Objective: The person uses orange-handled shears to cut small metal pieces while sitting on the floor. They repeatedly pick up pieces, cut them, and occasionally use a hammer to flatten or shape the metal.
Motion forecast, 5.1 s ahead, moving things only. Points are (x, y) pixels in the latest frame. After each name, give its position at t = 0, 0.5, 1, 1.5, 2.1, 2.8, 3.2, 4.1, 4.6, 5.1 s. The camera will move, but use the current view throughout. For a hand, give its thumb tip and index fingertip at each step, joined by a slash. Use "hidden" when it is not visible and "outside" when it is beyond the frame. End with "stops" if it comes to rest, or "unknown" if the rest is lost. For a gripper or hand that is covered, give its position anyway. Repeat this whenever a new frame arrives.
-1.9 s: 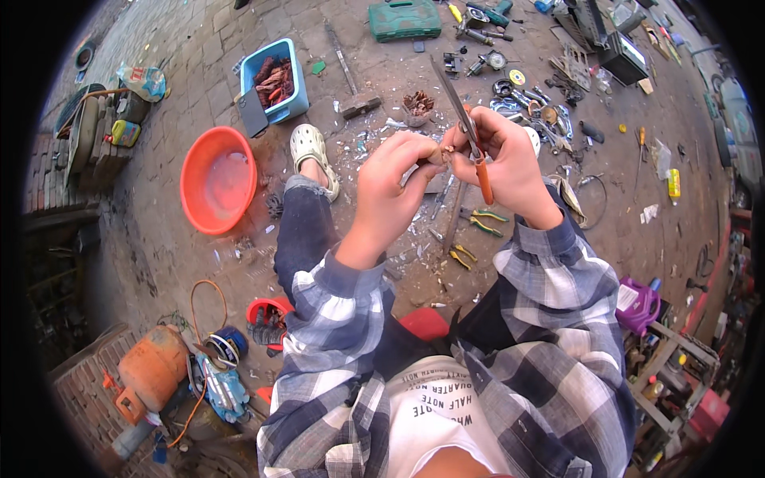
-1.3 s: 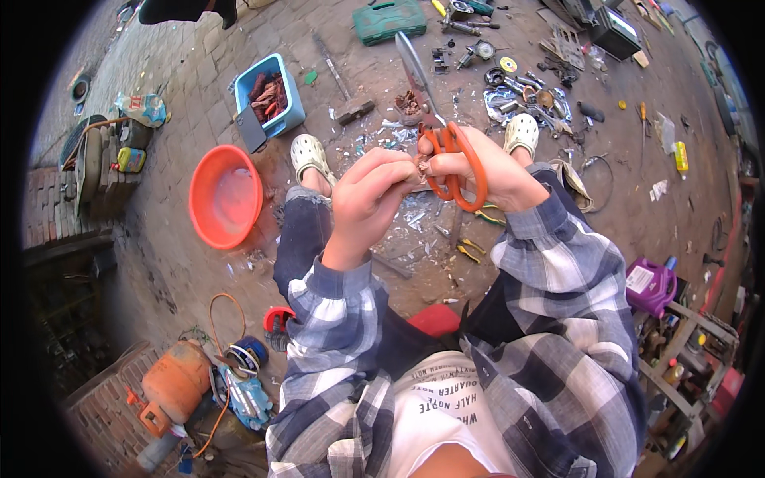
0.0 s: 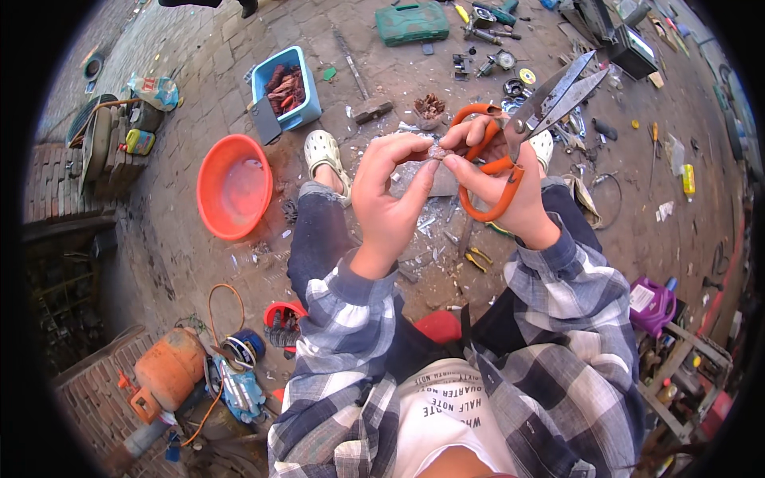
orange-handled shears: (516, 131) (509, 127) (509, 130) (508, 124) (500, 125) (513, 126) (517, 136) (485, 164) (482, 166) (479, 162)
small copper-coloured metal piece: (436, 152) (431, 156) (433, 161) (432, 154) (433, 157) (440, 157) (442, 148) (385, 170) stops
left hand: (433, 165)/(424, 144) (431, 161)/(429, 148) (431, 164)/(432, 158) (427, 161)/(430, 146) (428, 162)/(433, 145) (431, 163)/(435, 147) (442, 162)/(441, 138) (379, 179)/(390, 157) stops
right hand: (453, 160)/(474, 149) (450, 167)/(466, 149) (450, 172)/(467, 154) (454, 165)/(466, 143) (452, 165)/(461, 145) (449, 167)/(467, 149) (452, 158)/(474, 143) (475, 177)/(504, 145) (513, 159)/(510, 148) (513, 153)/(510, 145)

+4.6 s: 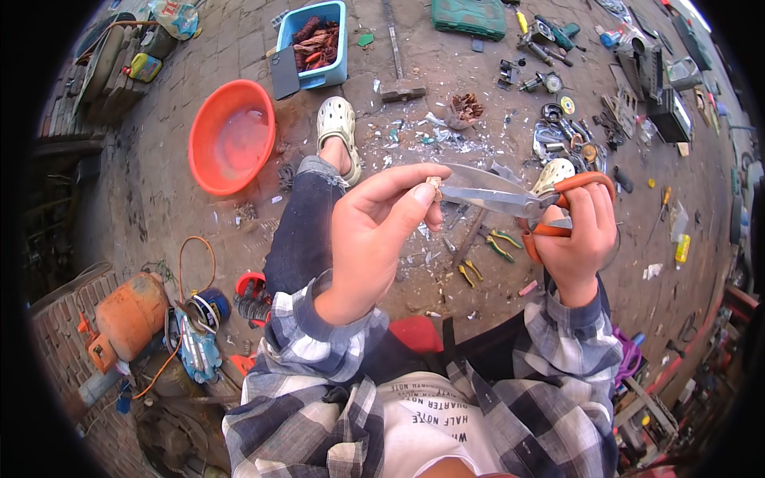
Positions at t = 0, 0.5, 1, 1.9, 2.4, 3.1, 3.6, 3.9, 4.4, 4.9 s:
orange-handled shears: (530, 206) (526, 199) (526, 201) (533, 213) (532, 216) (519, 200) (495, 209) (487, 213) (473, 210) (462, 219)
small copper-coloured metal piece: (434, 185) (433, 183) (432, 185) (440, 191) (442, 196) (423, 166) (442, 182) (443, 187) (438, 183) (428, 191)
left hand: (424, 190)/(440, 169) (426, 190)/(440, 173) (415, 178)/(441, 172) (445, 205)/(446, 171) (447, 212)/(450, 180) (430, 181)/(427, 153) (443, 198)/(436, 170) (434, 194)/(434, 176) (426, 192)/(427, 176) (419, 196)/(420, 184)
right hand: (562, 208)/(566, 199) (563, 201)/(566, 194) (561, 206)/(565, 197) (553, 212)/(563, 202) (548, 219)/(557, 203) (510, 218)/(542, 198) (479, 234)/(517, 195) (471, 239)/(510, 196) (455, 248)/(495, 196) (442, 261)/(485, 209)

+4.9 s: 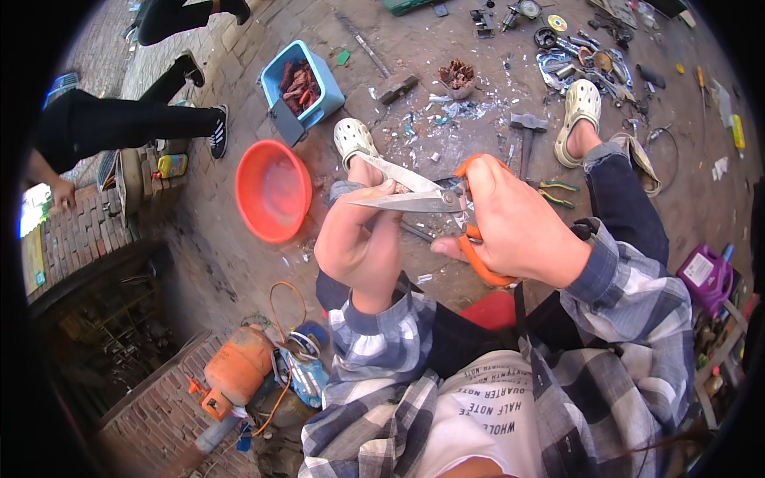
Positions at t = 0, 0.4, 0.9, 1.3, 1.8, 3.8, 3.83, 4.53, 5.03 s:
orange-handled shears: (449, 200) (445, 205) (444, 192) (443, 194) (437, 199) (431, 188) (431, 189) (432, 197) (428, 196)
small copper-coloured metal piece: (399, 189) (395, 190) (391, 183) (388, 183) (387, 183) (377, 176) stops
left hand: (396, 196)/(385, 188) (396, 198)/(381, 190) (391, 189)/(377, 182) (390, 189)/(373, 182) (387, 191)/(375, 181) (378, 188)/(357, 178) (379, 187)/(358, 176) (379, 185)/(369, 181) (378, 189)/(363, 185)
right hand: (443, 248)/(471, 179) (445, 242)/(468, 186) (442, 229)/(468, 166) (439, 232)/(468, 170) (437, 237)/(466, 185) (428, 231)/(456, 176) (429, 230)/(457, 174) (432, 246)/(463, 191) (430, 237)/(464, 192)

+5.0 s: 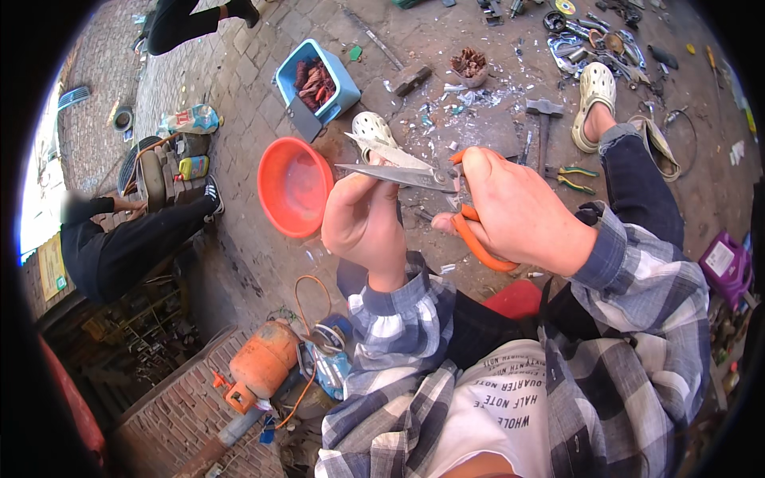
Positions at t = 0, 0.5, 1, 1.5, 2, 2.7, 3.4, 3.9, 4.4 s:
orange-handled shears: (440, 179) (440, 176) (434, 183) (439, 175) (437, 178) (442, 177) (443, 182) (453, 161) (450, 166)
small copper-coloured metal piece: (388, 165) (387, 166) (389, 165) (390, 164) (389, 169) (393, 167) (396, 171) (404, 152) (401, 158)
left hand: (391, 174)/(374, 171) (389, 176)/(374, 170) (389, 174)/(370, 174) (393, 175)/(368, 166) (389, 177)/(371, 170) (393, 174)/(377, 167) (401, 183)/(381, 176) (405, 165)/(390, 142) (397, 168)/(386, 156)
right hand: (444, 220)/(476, 175) (442, 216)/(469, 161) (435, 229)/(467, 188) (439, 218)/(465, 156) (440, 221)/(465, 159) (442, 228)/(468, 163) (444, 226)/(471, 165) (452, 200)/(478, 139) (449, 207)/(473, 146)

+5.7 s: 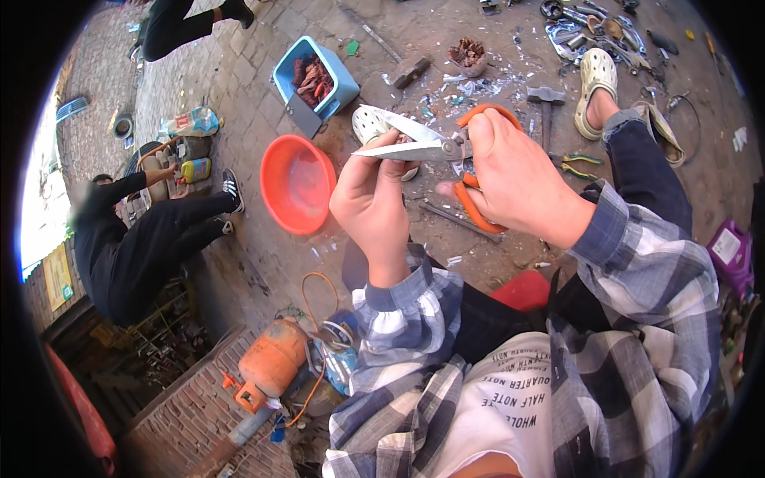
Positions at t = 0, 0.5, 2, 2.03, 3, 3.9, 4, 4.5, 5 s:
orange-handled shears: (451, 148) (448, 154) (443, 149) (442, 145) (515, 49) (428, 114) (429, 114) (438, 132) (443, 140)
small copper-coloured metal piece: (403, 140) (404, 143) (398, 141) (399, 135) (440, 105) (361, 128) (362, 128) (374, 148) (381, 149)
left hand: (393, 149)/(391, 131) (392, 149)/(395, 136) (390, 144)/(390, 137) (391, 143)/(390, 135) (442, 125)/(429, 91) (365, 142)/(349, 125) (365, 144)/(349, 127) (376, 158)/(365, 147) (382, 160)/(370, 152)
right hand: (448, 189)/(475, 131) (446, 191)/(471, 136) (442, 183)/(468, 135) (442, 180)/(467, 133) (451, 109)/(475, 94) (431, 156)/(440, 93) (435, 156)/(443, 93) (446, 174)/(455, 109) (445, 184)/(465, 117)

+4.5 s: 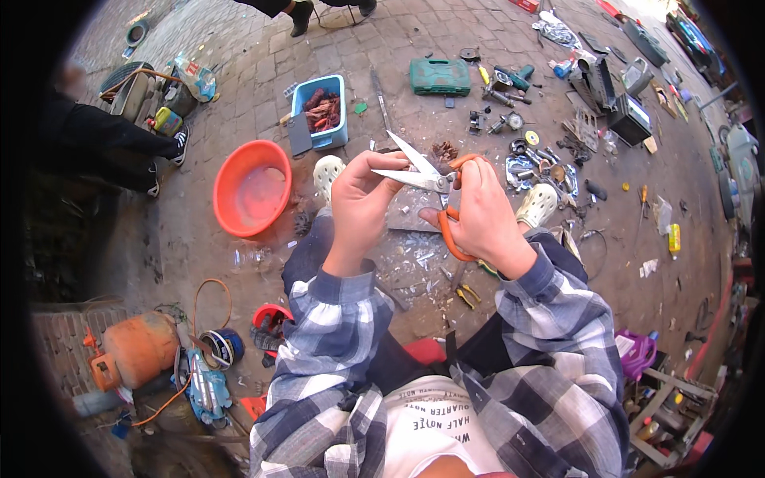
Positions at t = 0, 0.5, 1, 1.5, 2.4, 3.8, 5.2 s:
orange-handled shears: (441, 183) (444, 189) (452, 178) (446, 188) (499, 171) (409, 316) (414, 286)
small copper-coloured metal piece: (409, 167) (412, 171) (416, 163) (414, 168) (446, 184) (408, 253) (437, 225)
left hand: (405, 175)/(403, 164) (407, 179)/(404, 169) (413, 174)/(406, 163) (411, 180)/(405, 172) (435, 192)/(437, 179) (406, 245)/(406, 244) (433, 228)/(433, 225)
right hand: (432, 212)/(459, 173) (427, 219)/(459, 183) (431, 204)/(466, 167) (420, 221)/(456, 185) (451, 195)/(461, 186) (419, 313)/(423, 304) (438, 228)/(439, 222)

